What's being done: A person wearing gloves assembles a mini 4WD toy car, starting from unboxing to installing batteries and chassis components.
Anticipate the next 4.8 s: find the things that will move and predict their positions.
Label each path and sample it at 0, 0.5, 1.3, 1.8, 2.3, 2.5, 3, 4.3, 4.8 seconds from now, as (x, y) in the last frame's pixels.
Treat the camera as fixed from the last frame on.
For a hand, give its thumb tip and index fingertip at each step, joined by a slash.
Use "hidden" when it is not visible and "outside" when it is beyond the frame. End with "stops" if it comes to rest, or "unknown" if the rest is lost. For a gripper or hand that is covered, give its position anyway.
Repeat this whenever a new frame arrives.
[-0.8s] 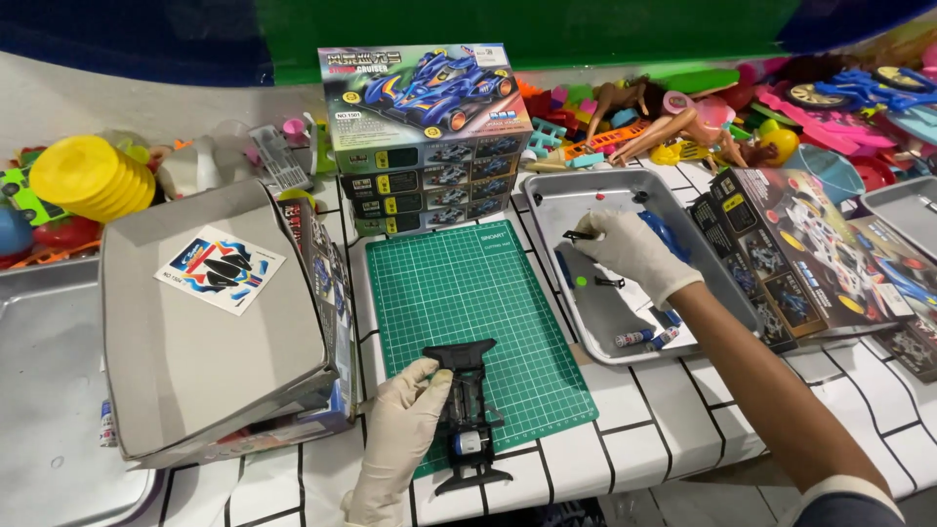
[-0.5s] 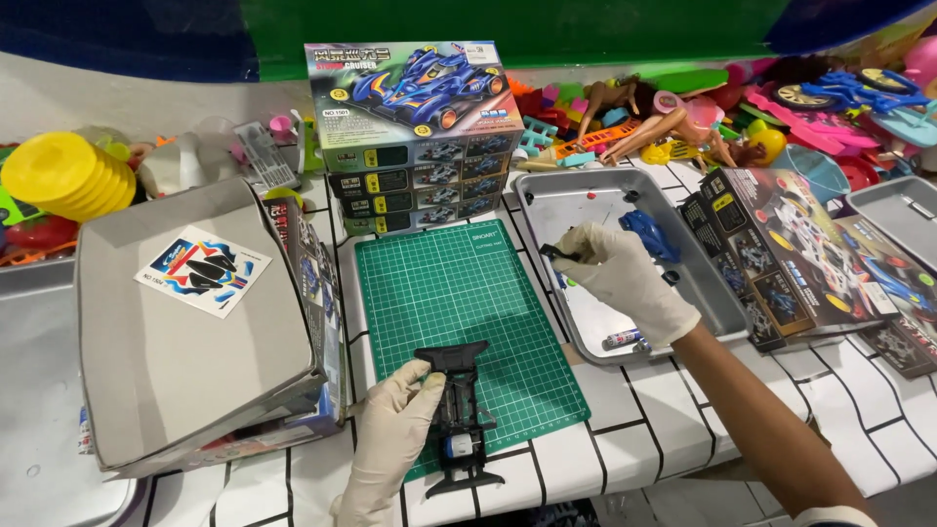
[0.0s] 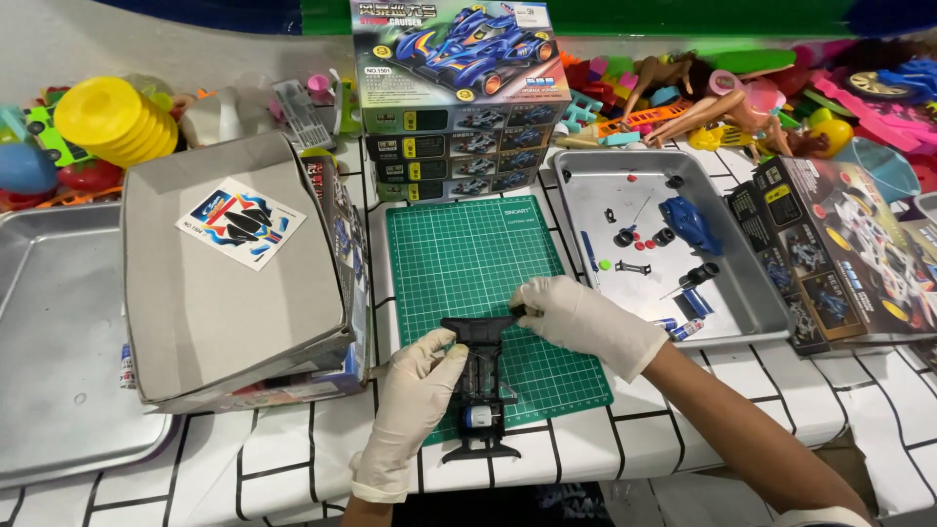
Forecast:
black toy car chassis with motor: (480, 388) (481, 385) (479, 389) (484, 387) (485, 387) (486, 386) (486, 392) (494, 384) (509, 397)
left hand: (463, 349)/(460, 331) (463, 351)/(469, 334) (462, 345)/(467, 356) (466, 347)/(465, 349) (468, 346)/(471, 344) (469, 351)/(461, 330) (469, 345)/(469, 367) (484, 385)/(477, 343) (491, 398)/(487, 372)
right hand: (522, 319)/(518, 308) (527, 332)/(510, 277) (486, 365)/(472, 313) (519, 337)/(527, 330) (503, 352)/(501, 342) (504, 351)/(506, 344) (502, 351)/(507, 351) (513, 377)/(514, 370) (521, 394)/(513, 363)

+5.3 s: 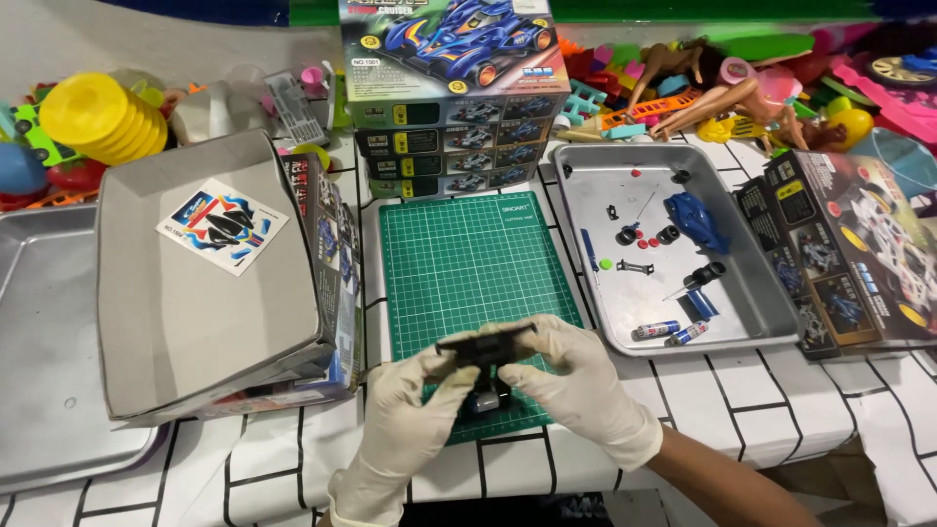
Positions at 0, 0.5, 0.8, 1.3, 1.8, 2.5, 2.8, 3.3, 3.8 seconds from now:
black toy car chassis with motor: (488, 369) (472, 364) (468, 363) (467, 362) (484, 368) (485, 368) (484, 368) (478, 363) (476, 368)
thin black plastic bracket: (634, 266) (637, 265) (636, 263) (629, 302) (513, 348) hidden hidden hidden hidden
left hand: (476, 370)/(480, 340) (448, 332)/(426, 312) (441, 335)/(416, 312) (443, 339)/(426, 291) (459, 366)/(434, 288) (462, 371)/(437, 289) (459, 375)/(432, 291) (458, 370)/(434, 299) (456, 364)/(440, 312)
right hand: (499, 368)/(489, 333) (650, 272)/(639, 259) (657, 267)/(640, 260) (629, 311)/(618, 301) (518, 353)/(501, 337) (502, 366)/(482, 346) (490, 361)/(484, 349) (503, 349)/(498, 339) (487, 359)/(487, 361)

